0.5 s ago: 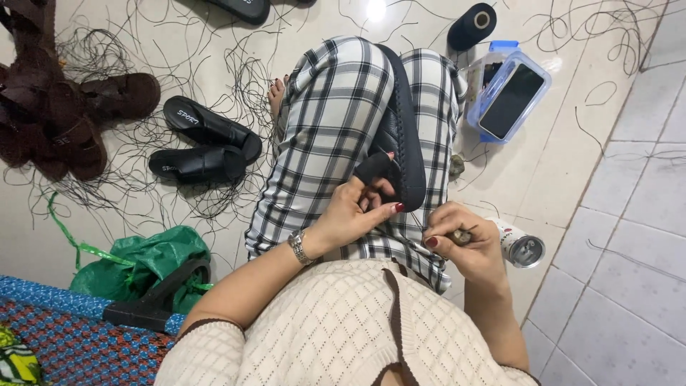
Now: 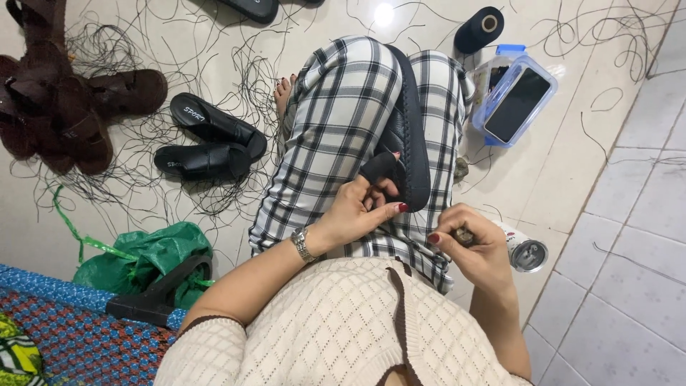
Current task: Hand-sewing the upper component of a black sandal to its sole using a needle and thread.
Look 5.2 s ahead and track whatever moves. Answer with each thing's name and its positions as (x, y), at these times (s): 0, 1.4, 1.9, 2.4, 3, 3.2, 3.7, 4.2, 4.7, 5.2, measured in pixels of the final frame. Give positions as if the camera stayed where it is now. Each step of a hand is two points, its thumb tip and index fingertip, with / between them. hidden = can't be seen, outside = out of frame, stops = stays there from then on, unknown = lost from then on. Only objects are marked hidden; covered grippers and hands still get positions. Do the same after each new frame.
black sandal with stitched sole: (407, 131) (389, 126) (381, 153) (371, 159) (370, 157) (372, 157) (372, 160) (369, 158) stops
wooden-handled sewing awl: (463, 235) (471, 231) (488, 218) (379, 213) (382, 205) (373, 205) (372, 208) (369, 212) (355, 205) (369, 203)
left hand: (404, 206)/(396, 192) (399, 218)/(369, 192) (381, 231)/(364, 224) (359, 219)/(348, 212) (363, 215)/(352, 209) (365, 218)/(352, 210) (365, 220)/(355, 210) (359, 220)/(346, 210) (355, 215)/(342, 205) (328, 220)/(326, 207)
right hand: (430, 238)/(433, 240) (438, 224)/(441, 225) (462, 219)/(472, 200) (391, 222)/(371, 201) (393, 210)/(366, 198) (378, 207)/(360, 197) (377, 209)/(361, 201) (377, 215)/(367, 204) (359, 204)/(346, 195) (378, 205)/(352, 182)

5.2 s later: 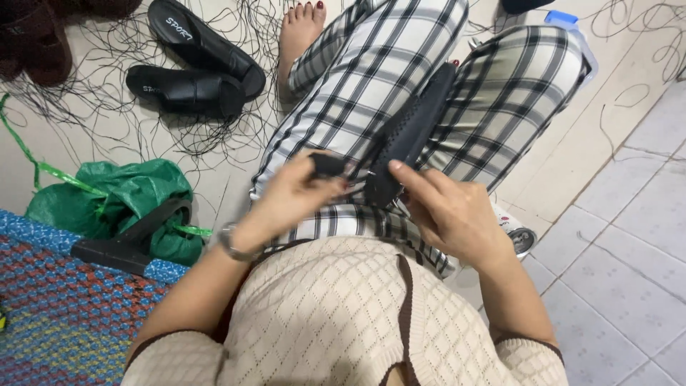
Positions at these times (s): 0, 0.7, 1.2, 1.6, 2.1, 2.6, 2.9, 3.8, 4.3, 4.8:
black sandal with stitched sole: (411, 134) (409, 134) (408, 133) (408, 132) (411, 131) (405, 135) (408, 135) (403, 131) (433, 144) (432, 142)
wooden-handled sewing awl: (405, 191) (402, 191) (396, 190) (395, 189) (394, 185) (393, 190) (396, 191) (436, 226) (488, 218) (609, 257)
black sewing thread: hidden hidden (351, 164) (350, 164) (354, 164) (351, 175) (348, 182) (397, 203) (445, 211) (477, 230)
left hand: (354, 202)/(350, 184) (354, 205)/(360, 192) (347, 176)/(342, 159) (346, 178)/(344, 157) (343, 183)/(354, 163) (326, 173)/(315, 168) (326, 203)/(332, 202) (363, 187)/(327, 143) (338, 182)/(340, 151) (411, 206)/(388, 180)
right hand: (413, 193)/(392, 165) (402, 196)/(398, 174) (400, 193)/(393, 182) (398, 191)/(392, 181) (396, 190)/(390, 179) (396, 193)/(391, 182) (401, 194)/(396, 185) (454, 246)/(436, 217) (450, 222)/(452, 215) (559, 250)/(556, 248)

